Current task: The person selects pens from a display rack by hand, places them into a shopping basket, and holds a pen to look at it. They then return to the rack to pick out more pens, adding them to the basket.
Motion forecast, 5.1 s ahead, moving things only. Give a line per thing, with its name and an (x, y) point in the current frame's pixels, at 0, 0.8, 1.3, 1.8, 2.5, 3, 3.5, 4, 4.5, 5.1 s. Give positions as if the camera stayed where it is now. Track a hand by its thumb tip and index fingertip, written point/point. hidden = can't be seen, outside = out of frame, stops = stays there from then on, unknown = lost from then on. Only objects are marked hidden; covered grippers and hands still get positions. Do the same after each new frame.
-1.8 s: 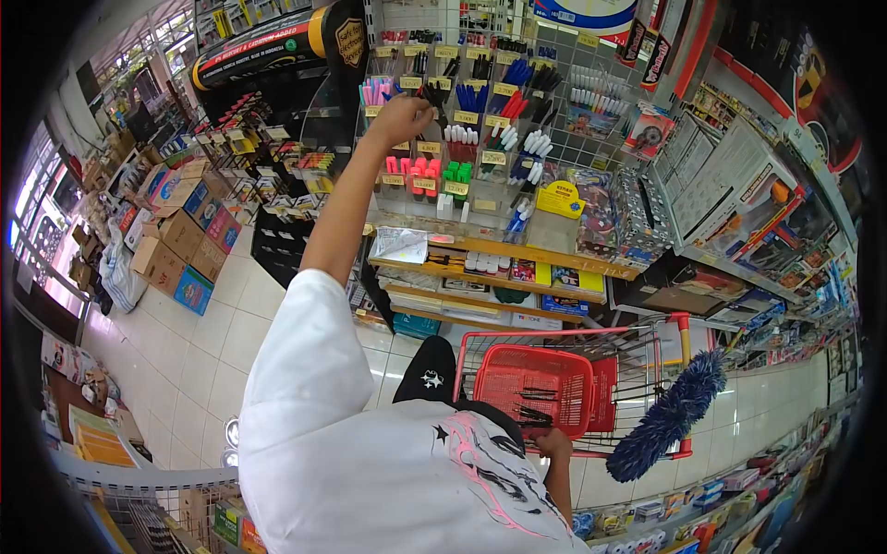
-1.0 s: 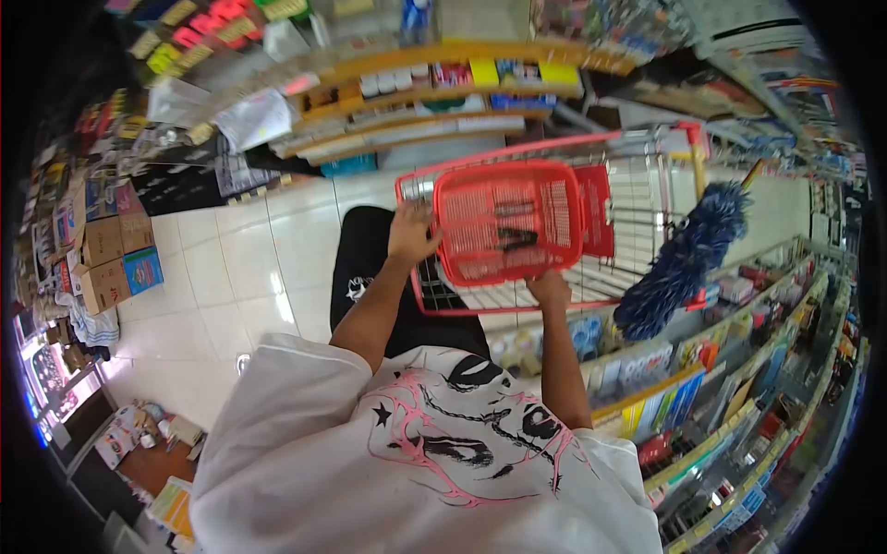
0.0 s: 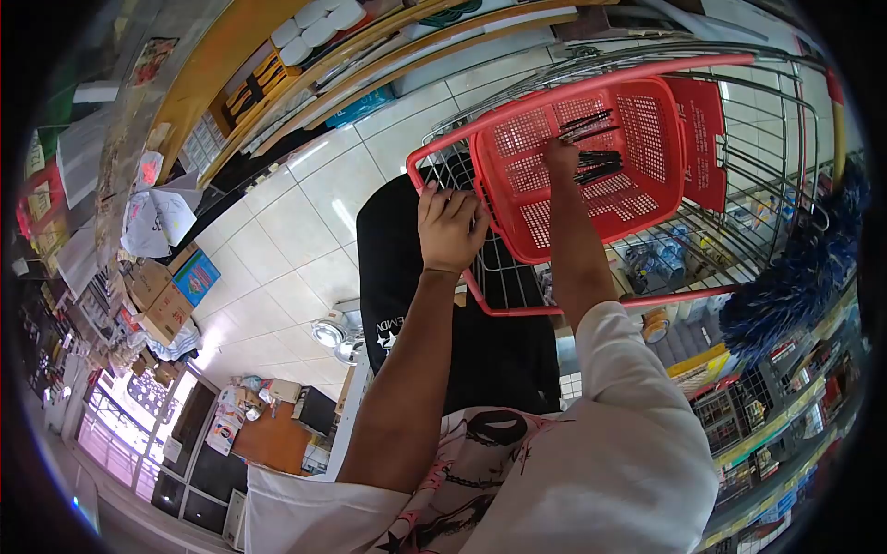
black pen: (571, 140) (611, 246) (579, 397) (171, 535) hidden hidden hidden hidden hidden hidden
left hand: (480, 204)/(476, 203) (484, 258)/(483, 246) (570, 389)/(586, 367) unknown
right hand: (549, 137)/(553, 151) (608, 261)/(624, 265) (599, 423)/(602, 413) (607, 305)/(622, 275) (614, 302)/(627, 293) (615, 302)/(625, 292) stops

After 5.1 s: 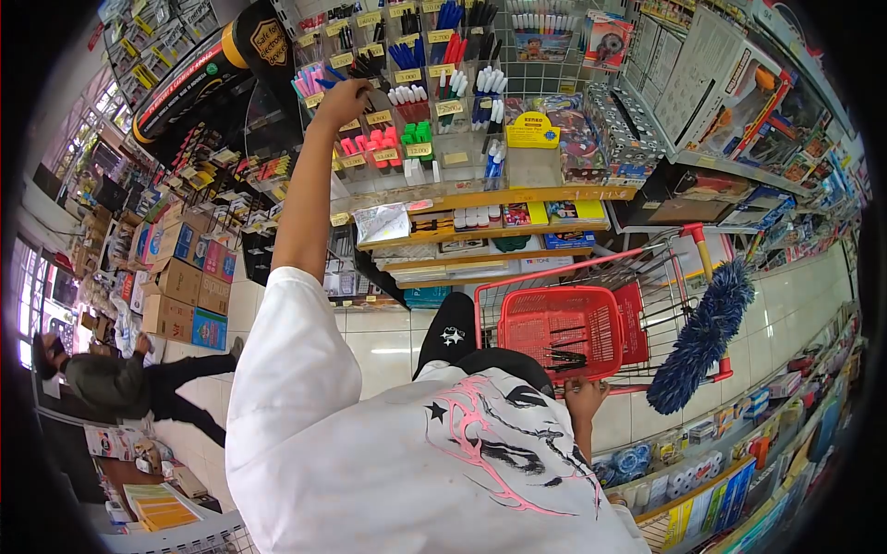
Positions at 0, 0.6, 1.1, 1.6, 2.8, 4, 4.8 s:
left hand: (365, 94)/(368, 90) (369, 90)/(370, 85) (368, 91)/(370, 86) (369, 93)/(369, 88) (369, 106)/(369, 103) (376, 88)/(365, 98) (507, 333)/(498, 332)

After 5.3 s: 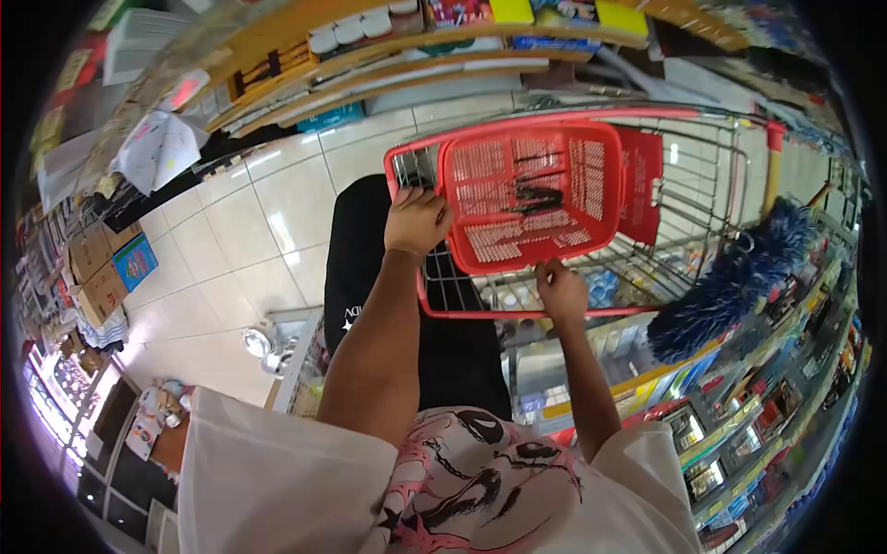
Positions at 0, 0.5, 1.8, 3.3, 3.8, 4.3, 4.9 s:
clear pen with red cap: hidden (520, 207) (496, 302) hidden hidden hidden hidden
left hand: (449, 204)/(437, 213) (447, 207)/(437, 213) (457, 297)/(464, 280) (56, 402)/(59, 374) (52, 383)/(49, 362) unknown
right hand: (539, 265)/(545, 272) (519, 193)/(524, 193) (542, 324)/(541, 314) unknown

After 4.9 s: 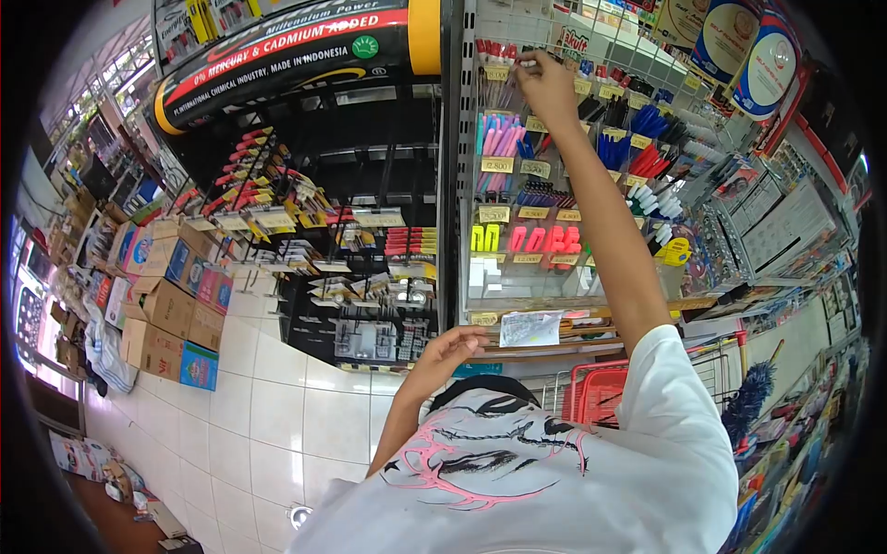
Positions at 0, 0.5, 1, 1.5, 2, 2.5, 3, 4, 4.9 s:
black ballpoint pen: hidden hidden hidden (614, 414) (614, 414) (614, 414) (614, 414) (603, 418) (633, 369)
left hand: (475, 342)/(487, 332) (475, 340)/(483, 338) (558, 326)/(532, 345) (603, 409)/(609, 405) (593, 410)/(590, 406) (593, 410)/(587, 408) (592, 411)/(590, 410) (591, 417)/(590, 409) (630, 355)/(630, 359)
right hand: (518, 65)/(524, 57) (640, 106)/(637, 102) (586, 511)/(577, 520) (616, 500)/(603, 506) (647, 447)/(647, 455) (643, 449)/(643, 457) (641, 426)/(636, 435) (601, 418)/(597, 419) (630, 388)/(626, 383)

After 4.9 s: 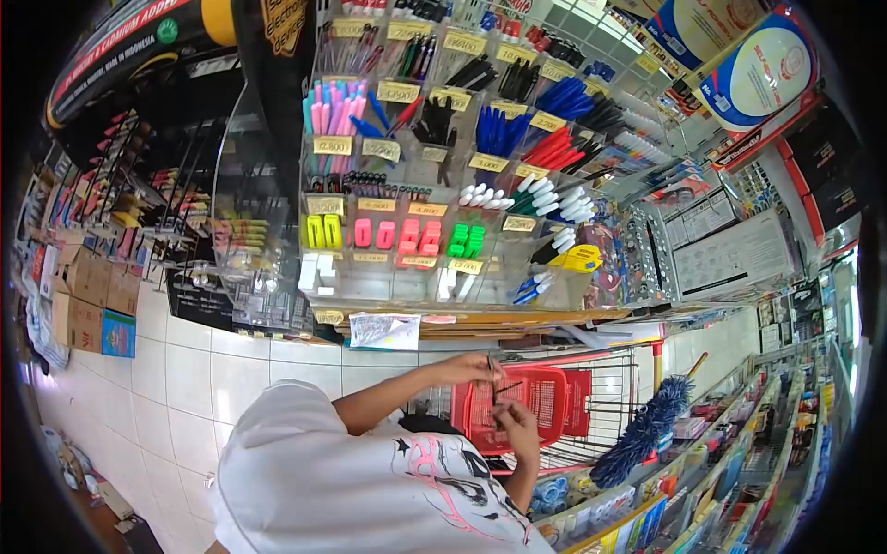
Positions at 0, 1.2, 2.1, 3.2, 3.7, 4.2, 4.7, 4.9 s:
black ballpoint pen: (506, 389) (551, 335) (618, 159) hidden hidden hidden hidden hidden
left hand: (500, 377)/(503, 378) (487, 354)/(494, 361) (391, 332)/(408, 335) (425, 333)/(435, 336) (492, 361)/(495, 362) (471, 393)/(477, 383) (465, 396)/(472, 391) (462, 397)/(469, 394)
right hand: (499, 410)/(496, 403) (612, 325)/(631, 292) (653, 152)/(662, 148) (519, 430)/(536, 426) (498, 434)/(501, 434) (478, 430)/(480, 436) (480, 400)/(479, 409) (501, 374)/(502, 381)

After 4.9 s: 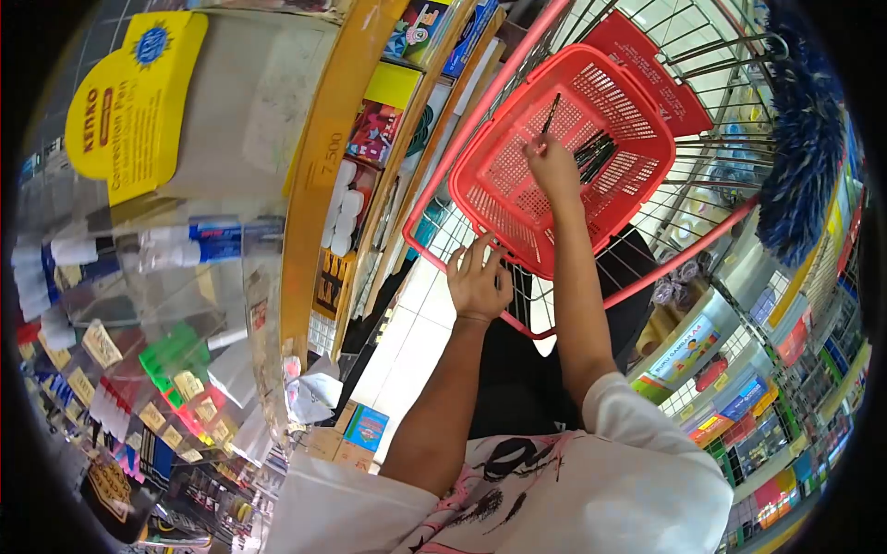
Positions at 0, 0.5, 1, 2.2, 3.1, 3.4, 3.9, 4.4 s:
slim black pen: (550, 116) (563, 126) (515, 230) (317, 483) (273, 544) hidden hidden hidden
left hand: (498, 268)/(502, 251) (499, 270)/(504, 254) (504, 268)/(500, 260) (352, 515)/(361, 488) outside/(302, 548) (268, 525)/(279, 515) (271, 513)/(280, 504) (279, 508)/(289, 504)
right hand: (520, 151)/(536, 148) (538, 137)/(549, 135) (512, 230)/(517, 236) (265, 528)/(257, 490) outside/(183, 549) unknown

